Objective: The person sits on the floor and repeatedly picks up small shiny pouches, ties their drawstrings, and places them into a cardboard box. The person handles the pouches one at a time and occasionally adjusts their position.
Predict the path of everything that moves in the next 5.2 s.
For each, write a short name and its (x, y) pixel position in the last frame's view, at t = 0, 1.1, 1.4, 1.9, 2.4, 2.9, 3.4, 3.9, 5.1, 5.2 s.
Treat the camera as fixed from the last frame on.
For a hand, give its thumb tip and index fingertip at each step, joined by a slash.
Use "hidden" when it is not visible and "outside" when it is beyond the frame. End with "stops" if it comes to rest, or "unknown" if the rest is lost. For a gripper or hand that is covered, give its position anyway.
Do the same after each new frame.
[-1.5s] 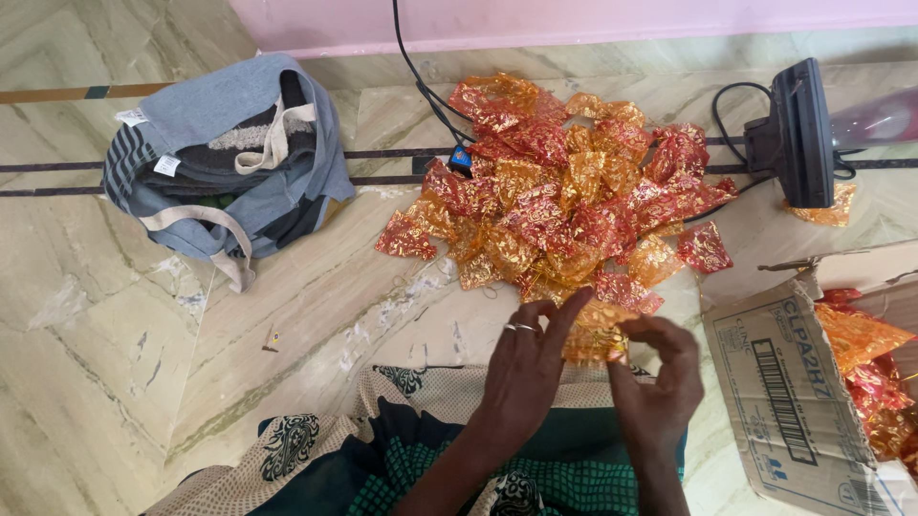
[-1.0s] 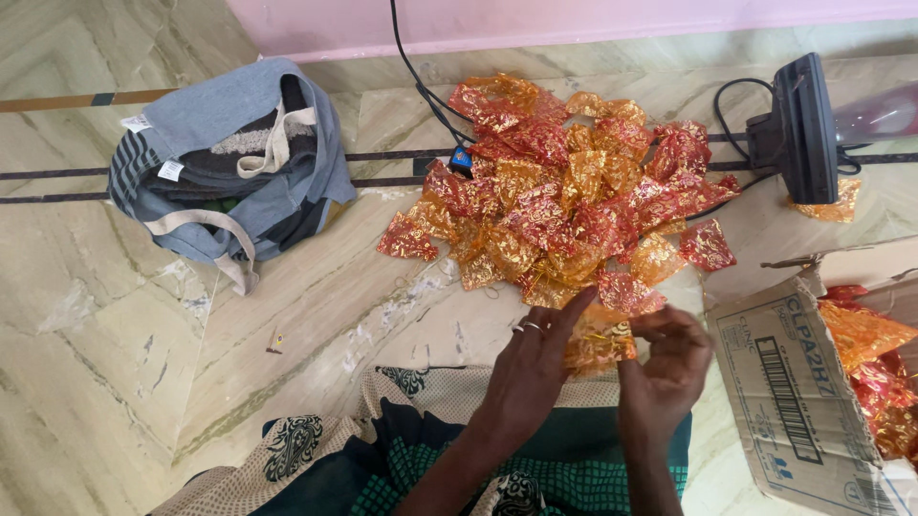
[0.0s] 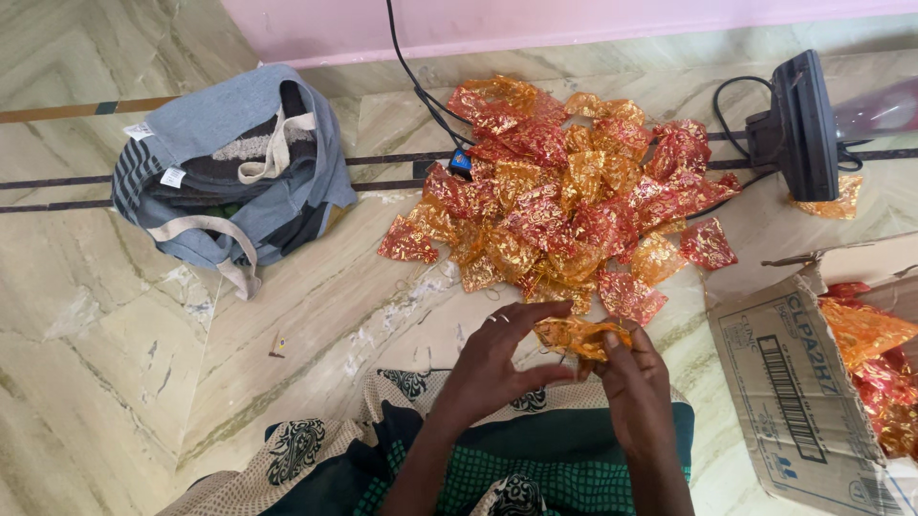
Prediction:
orange shiny drawstring pouch: (579, 338) (547, 339) (565, 358) (566, 328) (558, 337) (551, 321) (518, 361) (588, 419) (906, 349) (864, 335)
left hand: (568, 381)/(558, 307) (514, 303)/(526, 293) (500, 299)/(518, 293) (482, 297)/(497, 305) (467, 294)/(485, 309) (484, 311)/(469, 312) (552, 352)/(542, 326) (524, 341)/(532, 310) (510, 325)/(516, 311) (506, 323)/(512, 310)
right hand: (616, 336)/(603, 316) (628, 337)/(619, 325) (646, 331)/(641, 319) (677, 328)/(668, 313) (706, 328)/(699, 314) (688, 327)/(697, 309) (538, 376)/(534, 357) (863, 342)/(878, 342) outside (890, 382)/(908, 368)

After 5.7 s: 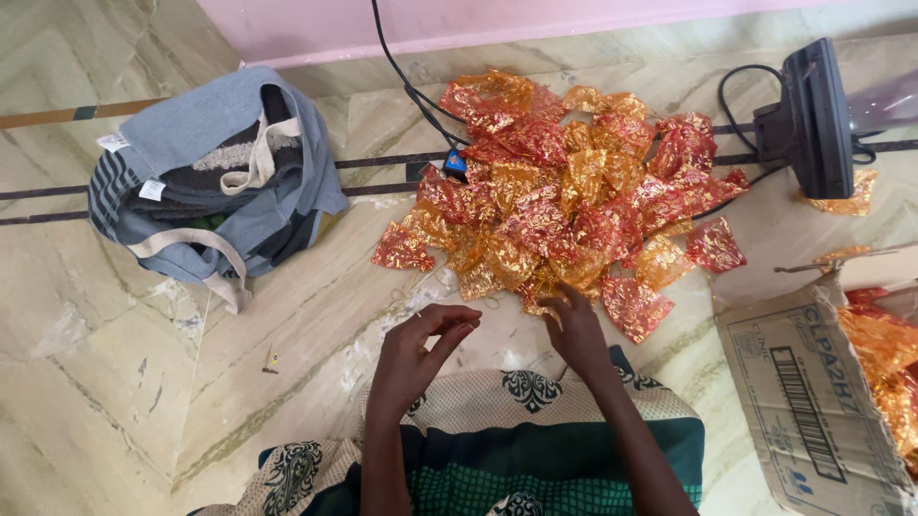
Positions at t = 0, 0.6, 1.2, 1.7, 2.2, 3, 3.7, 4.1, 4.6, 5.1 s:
red shiny drawstring pouch: (534, 225) (553, 216) (592, 410) (575, 416) (612, 424) (602, 422) (627, 443) (618, 441) (610, 442) (605, 444)
left hand: (468, 328)/(472, 315) (470, 323)/(473, 308) (567, 360)/(559, 314) (540, 335)/(542, 322) (586, 375)/(584, 353) (565, 365)/(561, 350) (608, 405)/(597, 379) (563, 376)/(558, 368) (590, 390)/(582, 367) (590, 398)/(587, 367)
right hand: (547, 313)/(545, 300) (568, 253)/(568, 239) (600, 368)/(600, 320) (671, 388)/(663, 359) (620, 381)/(617, 361) (637, 367)/(637, 339) (648, 366)/(654, 352) (648, 367)/(661, 357) (650, 370)/(655, 351) (643, 371)/(651, 354)

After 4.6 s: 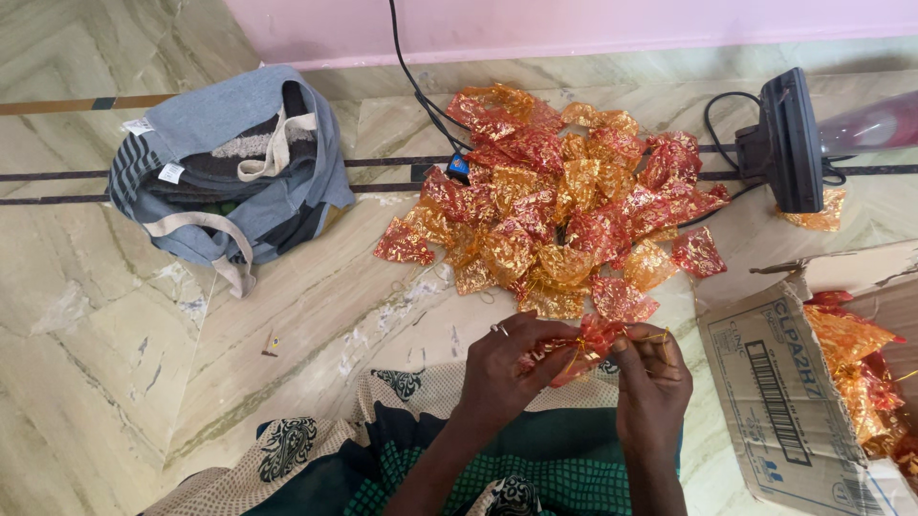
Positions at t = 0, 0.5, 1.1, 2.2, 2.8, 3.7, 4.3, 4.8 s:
red shiny drawstring pouch: (577, 350) (572, 353) (569, 348) (554, 344) (557, 337) (557, 398) (506, 478) outside
left hand: (568, 354)/(562, 332) (568, 359)/(566, 330) (548, 342)/(547, 325) (526, 322)/(523, 313) (479, 308)/(482, 305) (485, 319)/(486, 305) (523, 366)/(531, 349) (514, 374)/(521, 351)
right hand: (624, 344)/(629, 328) (618, 347)/(625, 332) (623, 348)/(628, 335) (653, 343)/(639, 329) (681, 335)/(672, 325) (668, 378)/(671, 354) (528, 442)/(533, 414) outside

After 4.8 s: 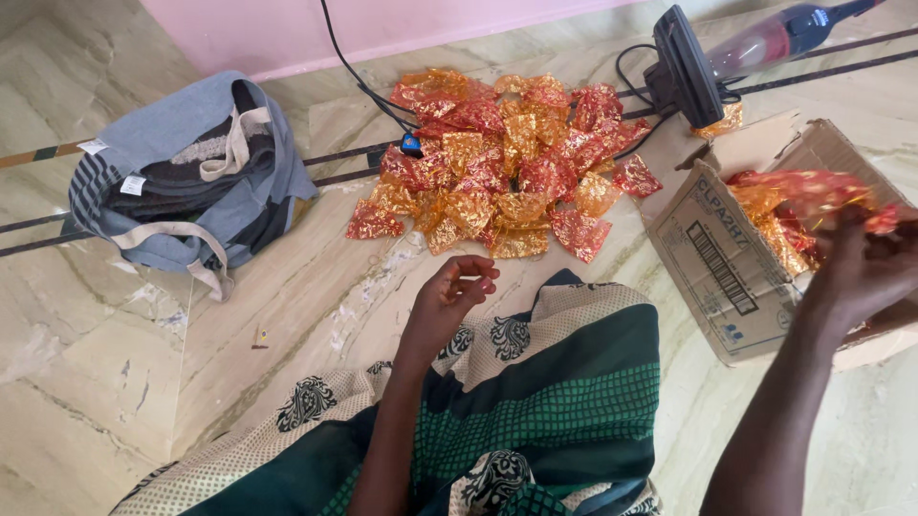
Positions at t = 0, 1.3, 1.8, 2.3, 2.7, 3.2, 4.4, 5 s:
orange shiny drawstring pouch: (469, 211) (464, 211) (486, 204) (459, 225) (459, 264) (461, 278) (461, 267) (466, 266)
left hand: (485, 282)/(487, 266) (436, 294)/(441, 288) (454, 260)/(447, 243) (462, 257)/(448, 212) (472, 269)/(463, 241) (454, 272)/(454, 255) (451, 268)/(434, 255) (461, 280)/(455, 267)
right hand: (837, 226)/(874, 215) (467, 254)/(465, 235) (509, 251)/(505, 237) (501, 266)/(503, 252) (494, 270)/(496, 261) (547, 259)/(536, 260) (520, 267)/(532, 249) (513, 269)/(513, 258)

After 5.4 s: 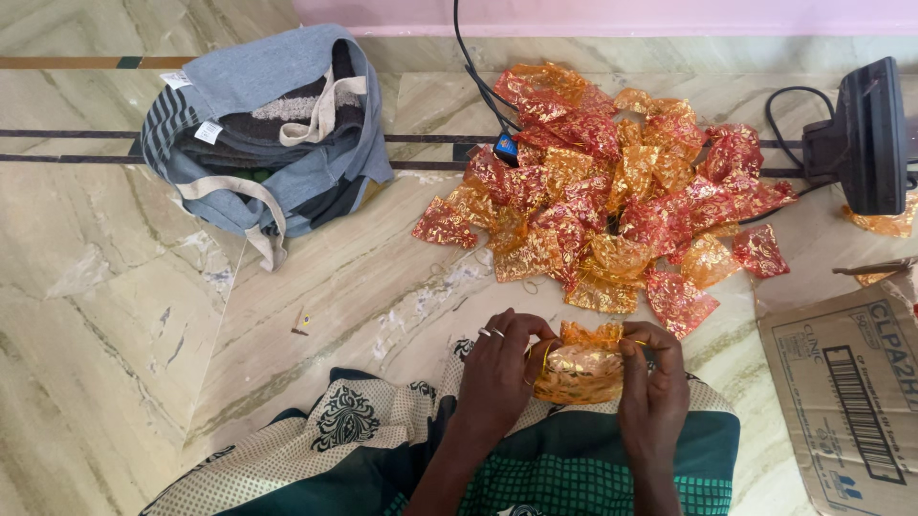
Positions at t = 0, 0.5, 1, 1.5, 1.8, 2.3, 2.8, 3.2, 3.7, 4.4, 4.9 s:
orange shiny drawstring pouch: (581, 364) (582, 354) (577, 339) (575, 349) (586, 371) (599, 374) (603, 393) (578, 378) (595, 420) (584, 365) (583, 360)
left hand: (554, 344)/(542, 331) (554, 353)/(541, 345) (535, 342)/(517, 327) (538, 337)/(525, 318) (552, 347)/(530, 326) (577, 391)/(568, 339) (576, 419)/(555, 388) (553, 395)/(540, 374) (544, 388)/(534, 370) (551, 378)/(538, 314) (546, 363)/(546, 344)
right hand: (628, 346)/(631, 335) (634, 361)/(644, 340) (703, 350)/(695, 332) (616, 361)/(614, 346) (642, 345)/(648, 333) (642, 347)/(646, 337) (636, 357)/(636, 349) (664, 358)/(665, 326) (657, 361)/(621, 330) (625, 346)/(621, 328) (626, 347)/(623, 331)

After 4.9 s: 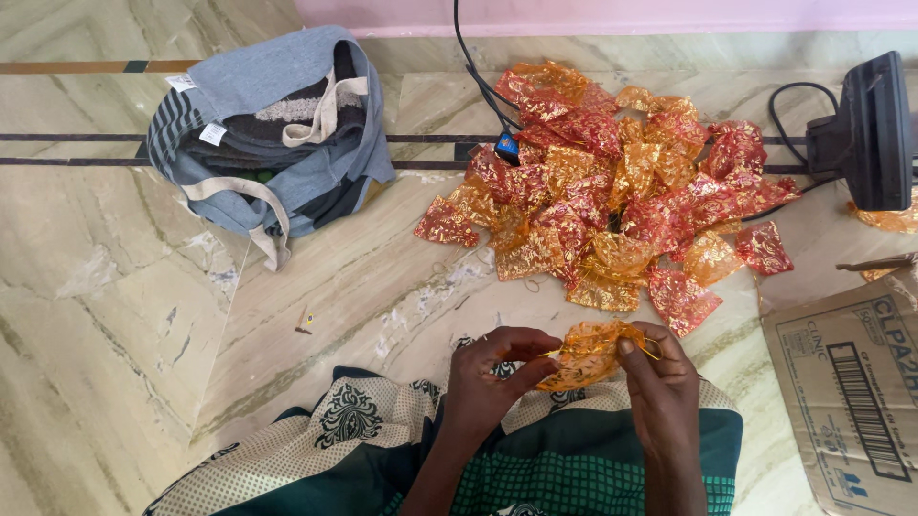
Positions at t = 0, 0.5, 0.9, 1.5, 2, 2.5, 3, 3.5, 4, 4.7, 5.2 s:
orange shiny drawstring pouch: (585, 357) (591, 358) (586, 362) (587, 367) (594, 365) (594, 371) (599, 385) (597, 372) (597, 349) (577, 351) hidden
left hand: (548, 360)/(548, 341) (555, 366)/(545, 324) (552, 362)/(544, 336) (530, 344)/(525, 315) (539, 355)/(524, 311) (545, 361)/(534, 324) (550, 370)/(553, 357) (543, 355)/(542, 340) (499, 322)/(492, 312) (588, 330)/(590, 321) (573, 336)/(579, 327)
right hand: (629, 344)/(626, 327) (633, 350)/(633, 331) (629, 351)/(628, 332) (652, 352)/(641, 335) (675, 344)/(667, 331) (676, 342)/(668, 327) (680, 342)/(665, 331) (685, 343)/(676, 331) (721, 344)/(712, 335) (576, 383)/(582, 333) unknown

